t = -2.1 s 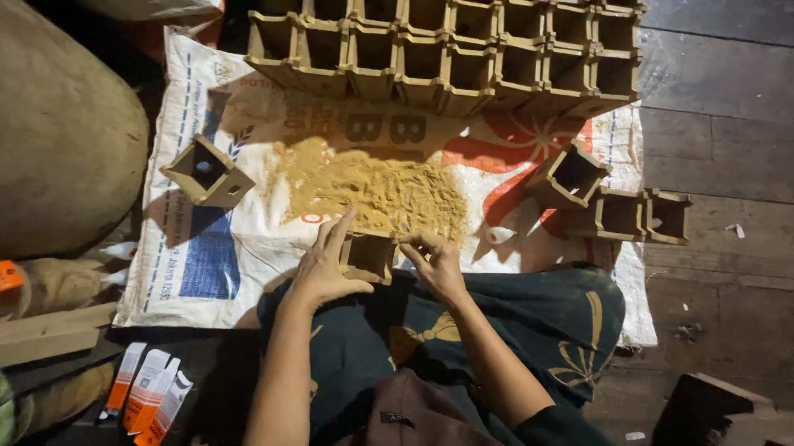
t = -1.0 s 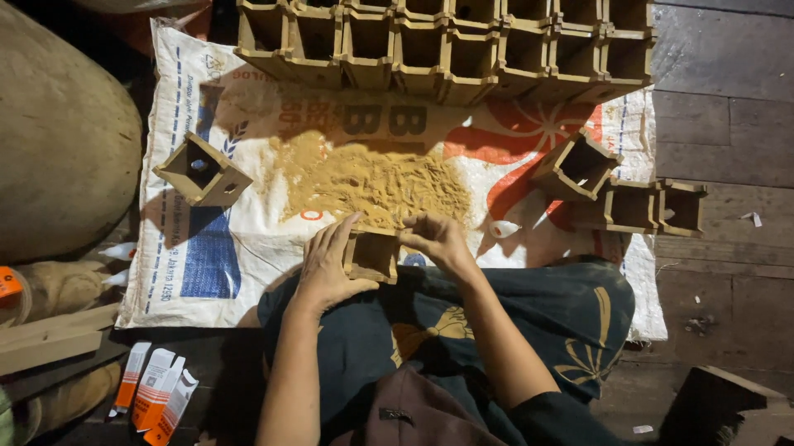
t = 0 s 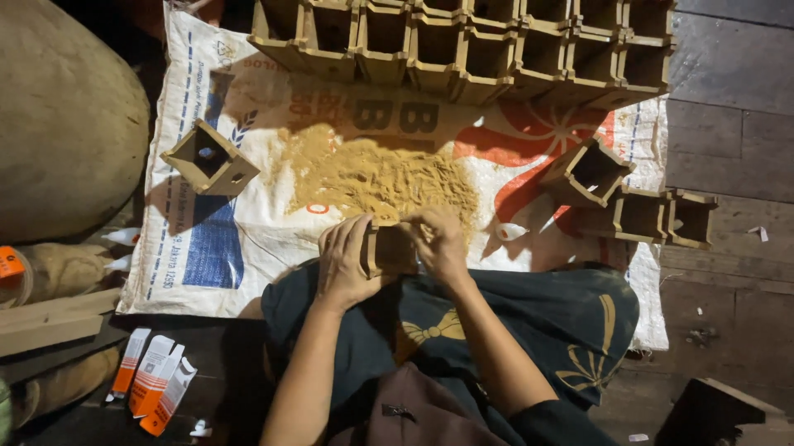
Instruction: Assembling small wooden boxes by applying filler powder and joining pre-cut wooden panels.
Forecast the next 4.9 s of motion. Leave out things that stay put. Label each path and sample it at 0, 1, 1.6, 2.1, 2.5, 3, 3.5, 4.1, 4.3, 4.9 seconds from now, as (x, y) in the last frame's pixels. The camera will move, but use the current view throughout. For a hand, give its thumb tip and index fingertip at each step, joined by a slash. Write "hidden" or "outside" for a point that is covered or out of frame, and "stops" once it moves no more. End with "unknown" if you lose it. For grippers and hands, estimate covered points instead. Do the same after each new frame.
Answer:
small wooden box: (390, 249) (390, 247) (377, 228) (377, 227) stops
left hand: (386, 273)/(371, 215) (384, 273)/(375, 213) (392, 257)/(350, 201) (389, 255)/(349, 199) (385, 255)/(351, 200) (385, 258)/(350, 200) (388, 255)/(350, 198) (379, 248)/(351, 200) (375, 242)/(353, 199) (373, 254)/(352, 201)
right hand: (401, 227)/(404, 224) (372, 221)/(382, 214) (427, 239)/(436, 235) (416, 244)/(420, 242) (400, 249)/(409, 240) (421, 223)/(423, 218) (436, 234)/(438, 237) (366, 252)/(366, 251) (372, 267)/(364, 265) (385, 263)/(358, 254)

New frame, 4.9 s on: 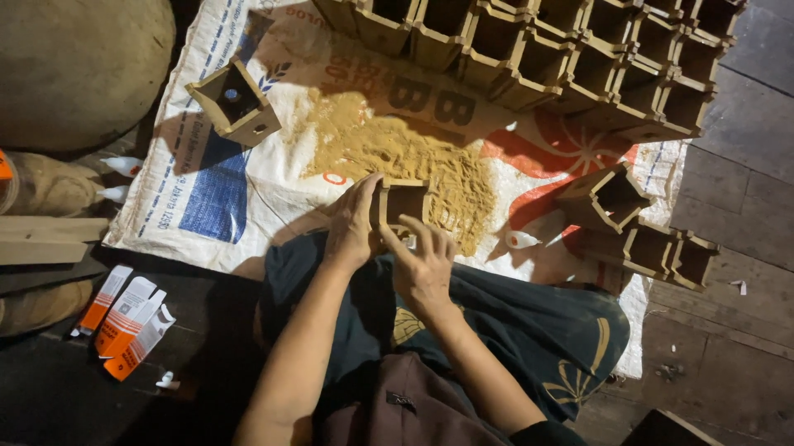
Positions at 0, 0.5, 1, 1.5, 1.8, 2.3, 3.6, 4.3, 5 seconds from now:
left hand: (387, 236)/(380, 177) (403, 241)/(377, 174) stops
right hand: (405, 247)/(382, 232) (442, 241)/(447, 229) (434, 229)/(436, 228) (431, 218)/(437, 209) (440, 242)/(443, 229) (429, 233)/(433, 234) (438, 239)/(446, 230) (416, 239)/(425, 232) (497, 239)/(542, 245)

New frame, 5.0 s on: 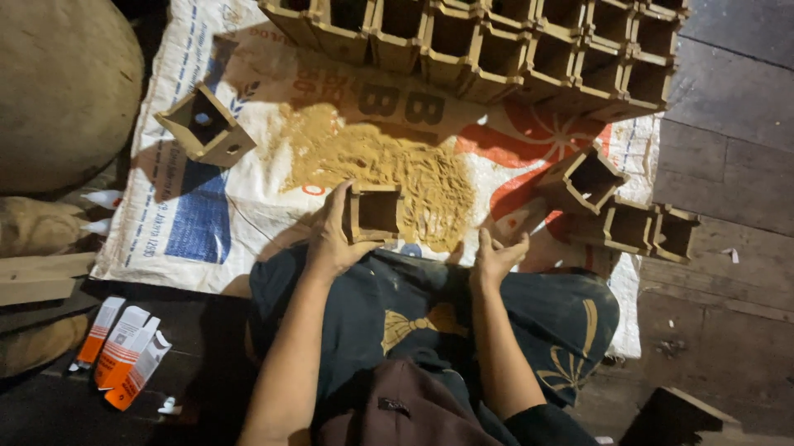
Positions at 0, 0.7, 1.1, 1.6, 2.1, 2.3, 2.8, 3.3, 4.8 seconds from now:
small white glue bottle: (499, 235) (504, 226) (450, 244) (415, 253) (408, 252) (407, 252) (404, 255) (418, 238) (351, 217)
right hand: (481, 231)/(527, 233) (491, 230)/(509, 233) (439, 248)/(457, 232) (423, 255)/(429, 248) (423, 252)/(424, 248) (421, 252)/(422, 247) (420, 254)/(421, 249) (433, 241)/(432, 234) (383, 213)/(380, 207)

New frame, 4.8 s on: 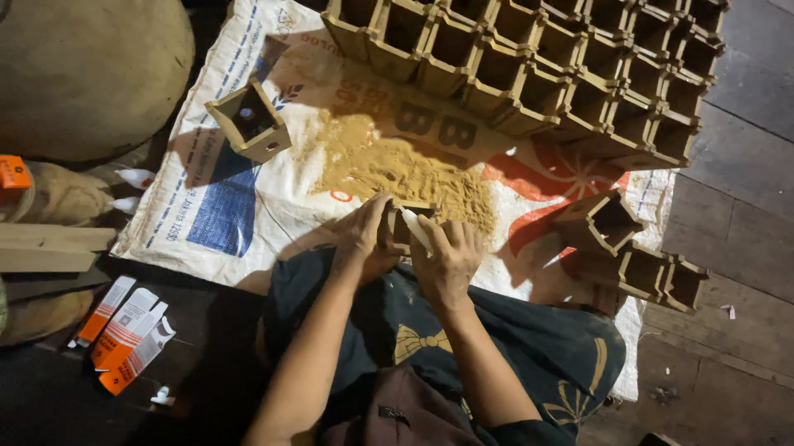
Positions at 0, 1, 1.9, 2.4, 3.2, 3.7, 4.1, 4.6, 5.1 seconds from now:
small wooden box: (408, 228) (409, 227) (408, 225) (407, 225) (402, 224) (394, 219) (369, 206) (385, 215) (396, 213)
small white glue bottle: (417, 230) (419, 229) (412, 274) (411, 274) (495, 246) (523, 258) (524, 260) stops
left hand: (400, 247)/(389, 196) (395, 249)/(389, 195) (397, 256)/(388, 195) (394, 256)/(388, 194) (406, 258)/(381, 188) (404, 253)/(367, 189) (347, 203)/(331, 179) (394, 230)/(356, 187) (397, 250)/(364, 180)
right hand: (420, 228)/(420, 222) (424, 229)/(423, 226) (413, 270)/(417, 269) (417, 271)/(413, 267) (481, 250)/(503, 237) (519, 258)/(534, 252) (514, 265)/(549, 252) (521, 264)/(516, 259) (400, 236)/(407, 233)

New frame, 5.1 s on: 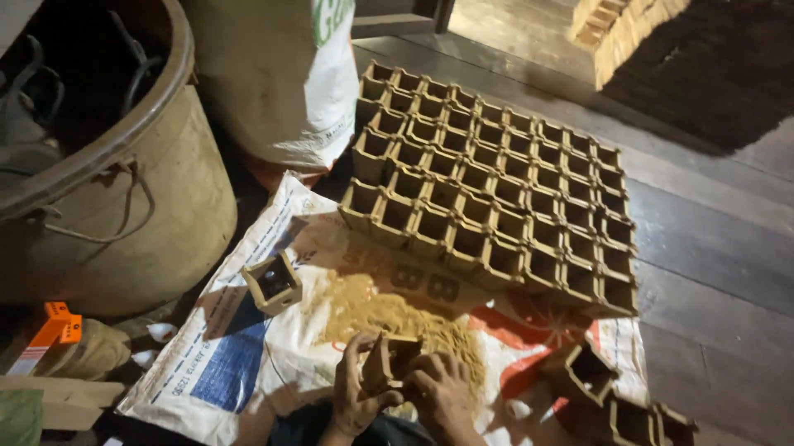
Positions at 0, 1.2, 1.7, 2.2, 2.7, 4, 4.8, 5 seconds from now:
small wooden box: (395, 364) (370, 156) (372, 176) stops
left hand: (397, 401)/(367, 334) (363, 341)/(366, 335) (363, 345)/(365, 336) stops
right hand: (399, 387)/(405, 384) (379, 168)/(372, 159) (365, 189)/(373, 200) (369, 195)/(363, 192) (363, 197)/(357, 191) (325, 165)/(348, 172) (330, 169)/(357, 161) (341, 176)/(352, 178)

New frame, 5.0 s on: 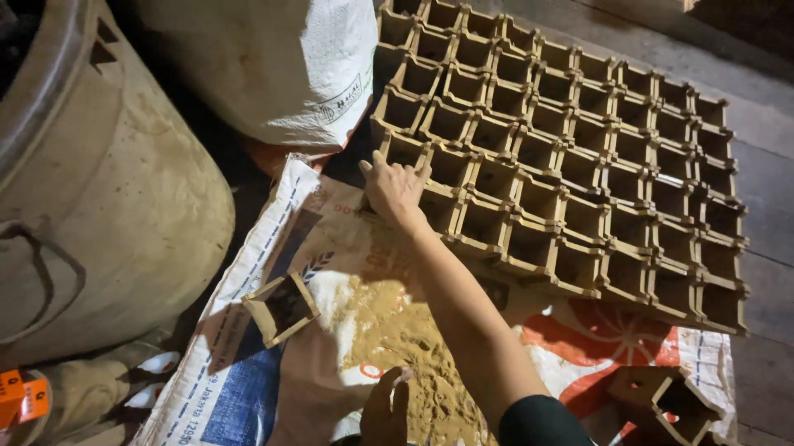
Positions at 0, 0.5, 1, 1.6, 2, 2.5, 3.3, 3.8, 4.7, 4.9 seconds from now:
small wooden box: (448, 167) (448, 167) (444, 166) (441, 168) (444, 169) (446, 167) (431, 180) (450, 170) (440, 174) (440, 174)
left hand: (403, 382)/(402, 369) (402, 384)/(417, 377) (399, 383)/(409, 370) (400, 384)/(408, 371) (402, 382)/(407, 370) (408, 383)/(410, 368) (410, 380)/(412, 364) (402, 382)/(408, 366) stops
right hand: (361, 165)/(376, 164) (428, 174)/(434, 175) (431, 175)/(435, 175) (426, 185)/(434, 176) (444, 186)/(441, 163) (429, 173)/(436, 164) (421, 223)/(424, 219) (446, 191)/(439, 185) (461, 219)/(484, 199) (439, 216)/(460, 191)

